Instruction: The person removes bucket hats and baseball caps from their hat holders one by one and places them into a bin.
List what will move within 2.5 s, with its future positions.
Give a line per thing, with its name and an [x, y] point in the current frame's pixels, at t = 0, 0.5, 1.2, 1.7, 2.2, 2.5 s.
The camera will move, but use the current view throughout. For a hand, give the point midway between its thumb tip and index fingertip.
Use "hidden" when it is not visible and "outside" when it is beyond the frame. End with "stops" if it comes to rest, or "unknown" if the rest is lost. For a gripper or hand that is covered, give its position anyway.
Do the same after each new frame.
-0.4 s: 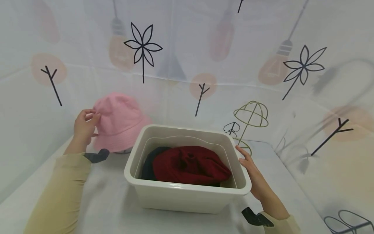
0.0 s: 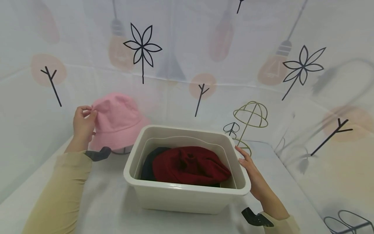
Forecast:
pink bucket hat: [118, 122] [116, 115] [113, 98] [122, 93] [137, 93] [152, 101]
left hand: [98, 108] [92, 99] [86, 79] [94, 69] [107, 64] [123, 70]

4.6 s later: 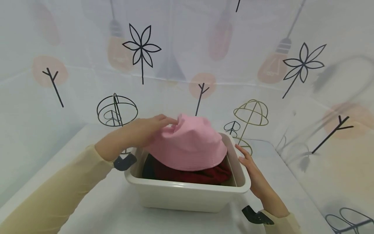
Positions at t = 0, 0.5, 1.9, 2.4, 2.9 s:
pink bucket hat: [188, 143] [195, 149] [196, 152] [193, 153] [191, 152]
left hand: [171, 132] [192, 148] [190, 156] [186, 150] [175, 145]

